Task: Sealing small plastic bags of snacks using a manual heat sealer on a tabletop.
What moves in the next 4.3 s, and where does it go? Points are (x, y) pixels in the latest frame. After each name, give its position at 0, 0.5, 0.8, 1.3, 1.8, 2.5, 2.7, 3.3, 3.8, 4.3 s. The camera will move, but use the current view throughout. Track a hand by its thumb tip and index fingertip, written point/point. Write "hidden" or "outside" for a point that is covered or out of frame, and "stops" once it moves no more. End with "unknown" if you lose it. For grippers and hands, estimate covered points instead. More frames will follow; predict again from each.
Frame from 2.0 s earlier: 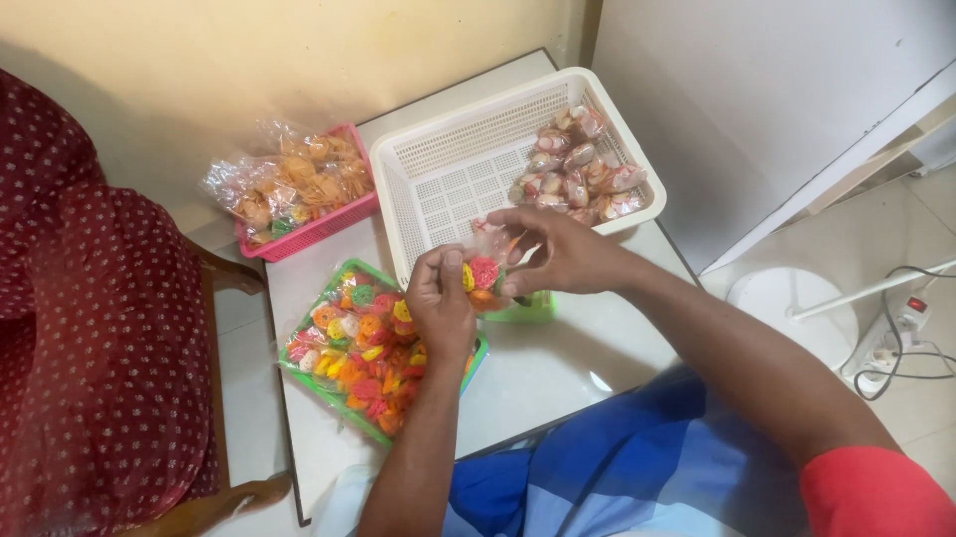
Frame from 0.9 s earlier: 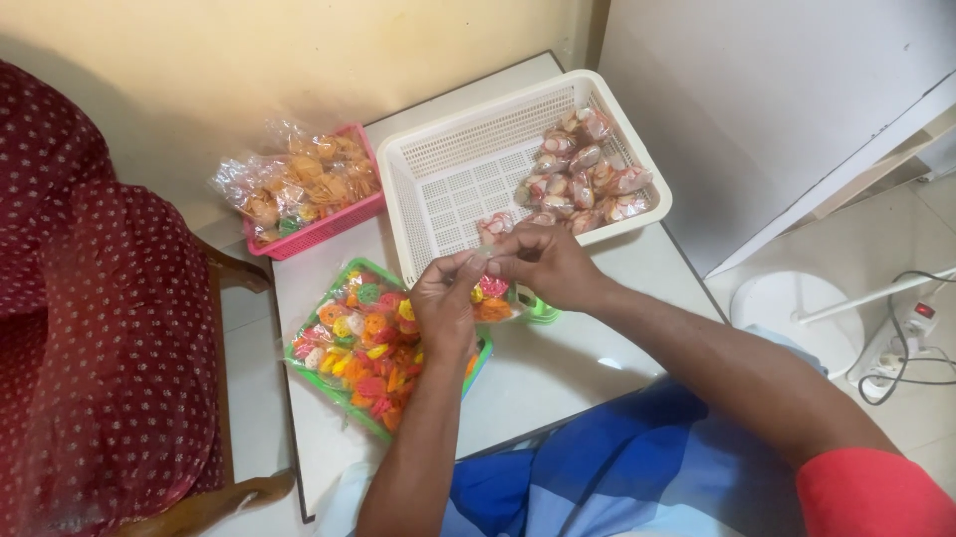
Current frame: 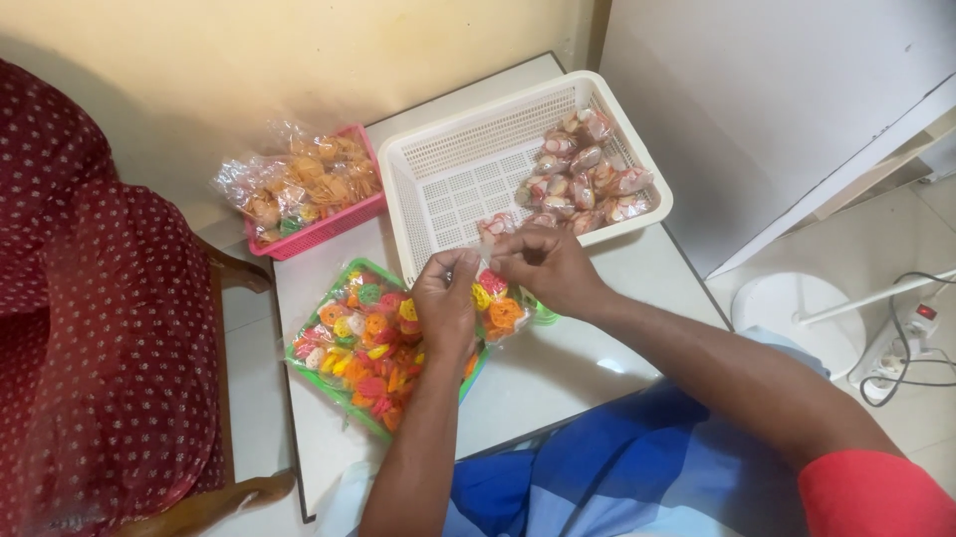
small clear bag of colorful snacks (yellow, pink, orange): (497, 303) (497, 307) (501, 309) (504, 297) (509, 304) (508, 287) (510, 289) (512, 296) (511, 296) (508, 303)
left hand: (472, 255)/(472, 251) (480, 253)/(479, 259) (486, 257)/(484, 259) (483, 256)/(479, 251) (488, 266)/(489, 262) (479, 269)/(480, 246) (489, 265)/(483, 257) (490, 262)/(485, 258) (490, 260)/(494, 253) (494, 266)/(482, 260)
right hand: (487, 266)/(482, 250) (490, 269)/(483, 268) (480, 278)/(473, 261) (496, 255)/(496, 251) (495, 251)/(501, 255) (500, 248)/(502, 252) (502, 246)/(505, 249) (501, 248)/(512, 252) (497, 246)/(506, 246) (491, 253)/(499, 251)

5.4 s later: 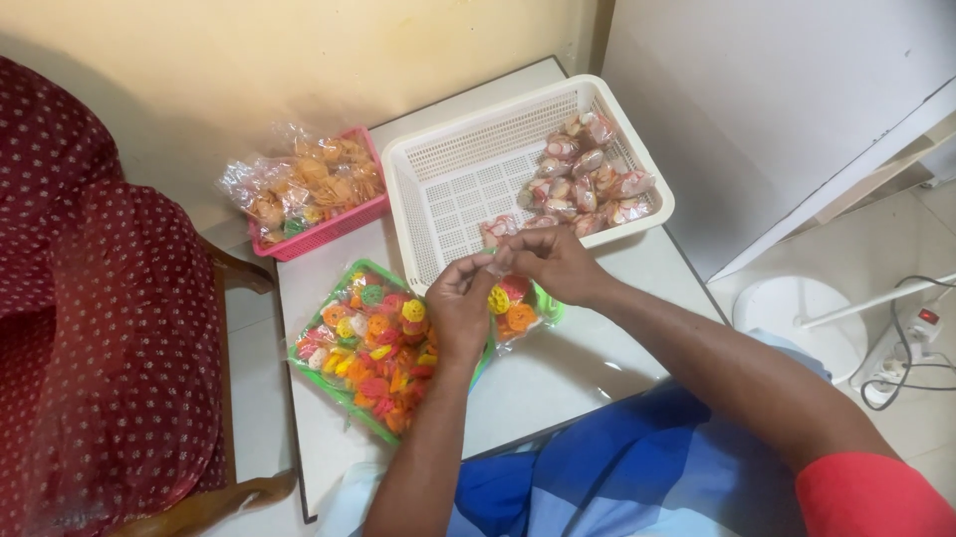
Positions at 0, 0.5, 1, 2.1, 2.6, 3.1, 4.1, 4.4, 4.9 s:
small clear bag of colorful snacks (yellow, pink, orange): (512, 306) (513, 311) (510, 291) (499, 269) (492, 280) (498, 283) stops
left hand: (497, 267)/(493, 253) (507, 280)/(489, 275) (520, 301)/(507, 260) (511, 278)/(497, 263) (507, 288)/(493, 273) (510, 295)/(499, 272) stops
right hand: (499, 255)/(489, 258) (516, 283)/(511, 284) (513, 263)/(509, 255) (528, 230)/(513, 226) (554, 292)/(546, 290) (547, 297)/(544, 295) (567, 296)/(574, 308) (569, 298)/(575, 309) (561, 306)/(559, 315)

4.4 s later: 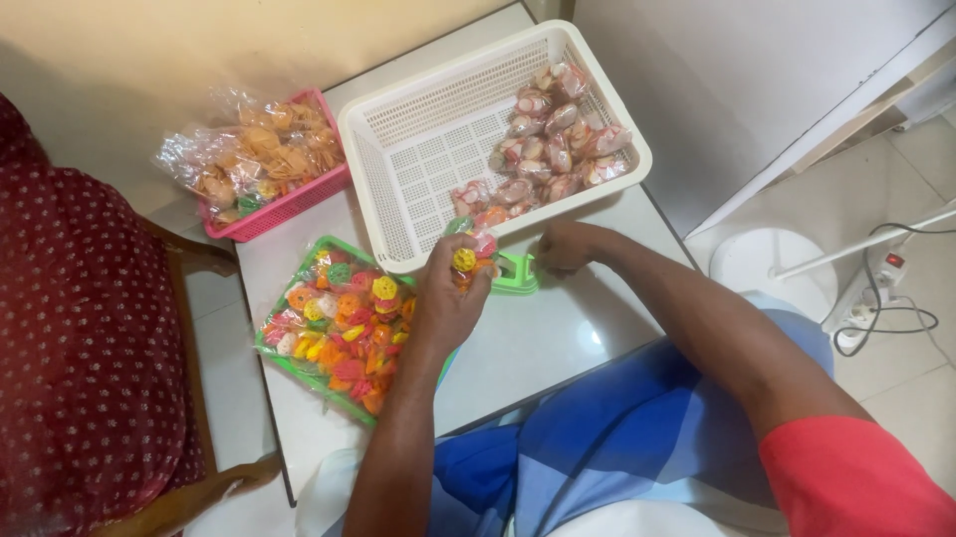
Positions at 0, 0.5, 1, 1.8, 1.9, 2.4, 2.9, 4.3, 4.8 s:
small clear bag of colorful snacks (yellow, pink, orange): (474, 255) (473, 256) (473, 257) (480, 251) (479, 250) (468, 244) (474, 235) (473, 240) (459, 240)
left hand: (484, 266)/(473, 241) (485, 266)/(474, 241) (484, 266)/(473, 240) (493, 262)/(481, 236) (490, 262)/(478, 236) (480, 254)/(464, 235) (485, 260)/(480, 243) (482, 259)/(474, 238) (472, 254)/(450, 231)
right hand: (546, 263)/(552, 274) (537, 272)/(536, 281) (538, 273)/(540, 285) (544, 269)/(543, 279) (550, 274)/(552, 283) (507, 249)/(504, 259) (489, 242)/(494, 253) (485, 254)/(492, 272) (487, 232)/(488, 242)

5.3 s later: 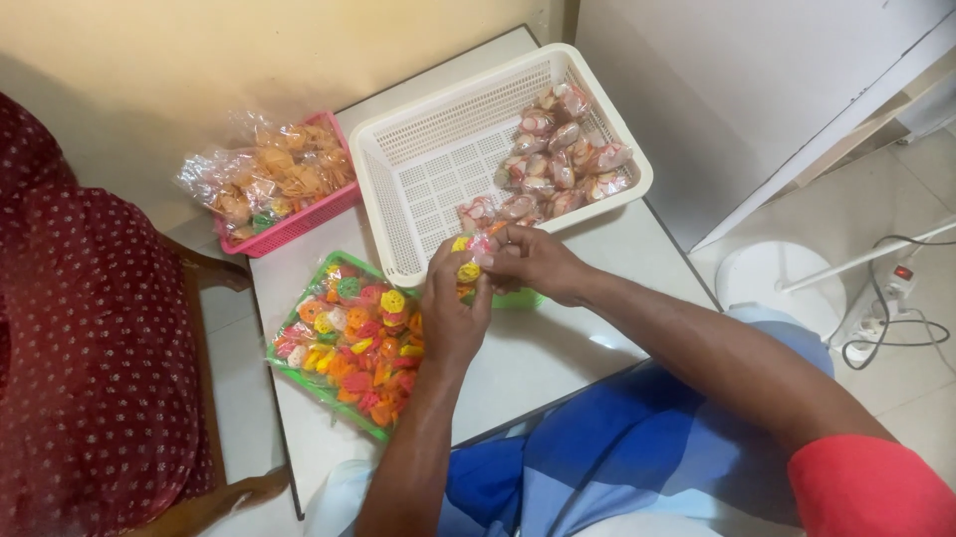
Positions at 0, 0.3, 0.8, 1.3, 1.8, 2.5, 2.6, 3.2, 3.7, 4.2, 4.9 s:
small clear bag of colorful snacks (yellow, pink, orange): (472, 257) (460, 250) (475, 215) (424, 231) (425, 240) (426, 257) stops
small clear bag of colorful snacks (green, yellow, red): hidden hidden hidden (421, 331) (421, 331) (421, 331) (421, 331) (421, 331) (407, 344) (401, 340) (417, 341)
left hand: (485, 273)/(467, 253) (480, 265)/(441, 230) (493, 238)/(465, 199) (436, 245)/(417, 222) (435, 260)/(431, 257) (408, 288)/(415, 270) (395, 303)/(400, 280) (394, 359)/(394, 337) (386, 349)/(395, 350) (377, 341)/(383, 336) (398, 316)/(407, 324)
right hand: (479, 261)/(484, 257) (485, 252)/(483, 246) (484, 221)/(481, 202) (435, 230)/(432, 213) (440, 255)/(438, 251) (448, 251)/(443, 238) (447, 260)/(440, 246) (429, 360)/(404, 339) (420, 362)/(417, 359) (424, 354)/(418, 344) (430, 351)/(423, 336)

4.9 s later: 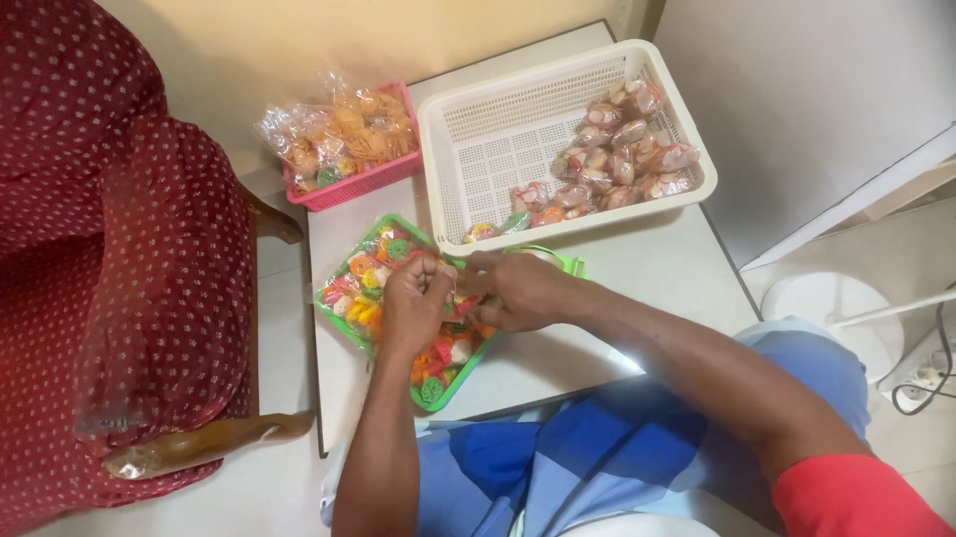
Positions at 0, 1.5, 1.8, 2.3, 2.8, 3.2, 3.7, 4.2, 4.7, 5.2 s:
small clear bag of colorful snacks (green, yellow, red): (459, 306) (537, 240) (543, 245) (546, 252) (547, 255) (550, 256) (547, 256) (554, 259) (544, 243) (540, 248)
left hand: (449, 274)/(456, 283) (523, 213)/(521, 224) (570, 270)/(547, 218) (565, 272)/(550, 223) (576, 267)/(560, 226) (584, 276)/(569, 238) (575, 279)/(568, 238) (543, 225)/(549, 232) (522, 211)/(537, 209) (518, 214)/(513, 216)
right hand: (473, 313)/(468, 299) (569, 221)/(560, 229) (569, 212)/(569, 217) (578, 237)/(559, 238) (576, 229)/(551, 229) (563, 229)/(552, 227) (559, 222)/(544, 227) (562, 225)/(565, 228) (543, 235)/(552, 198) (554, 204)/(545, 215)

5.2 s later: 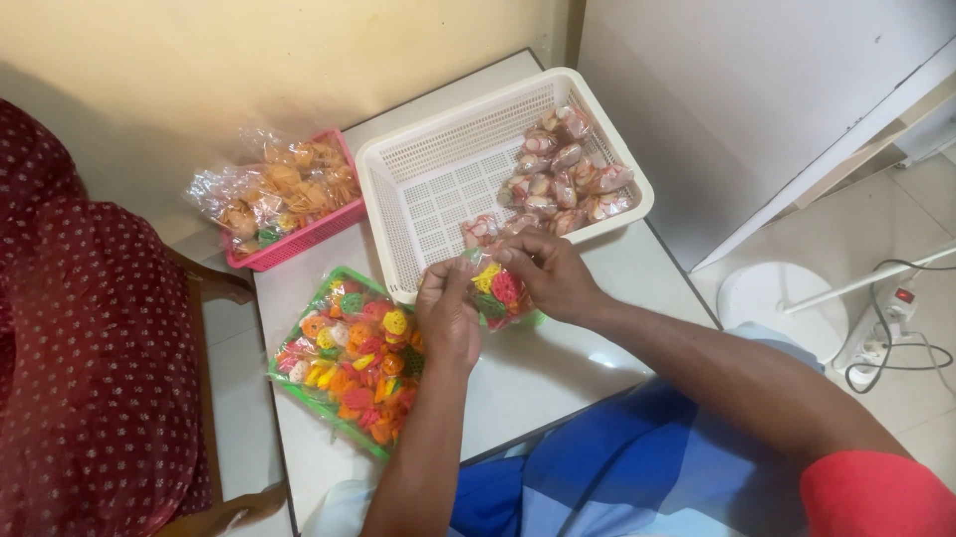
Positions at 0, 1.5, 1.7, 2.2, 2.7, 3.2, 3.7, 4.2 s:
left hand: (465, 263)/(460, 265) (492, 277)/(482, 276) (480, 270)/(474, 272) (480, 265)/(476, 265) (511, 278)/(484, 251) (480, 259)/(474, 271) (478, 259)/(479, 258) (495, 264)/(490, 258)
right hand: (499, 250)/(492, 261) (513, 236)/(503, 251) (510, 241)/(503, 255) (504, 244)/(498, 258) (499, 253)/(492, 255) (493, 272)/(489, 260) (495, 266)/(489, 259) (499, 258)/(494, 265)

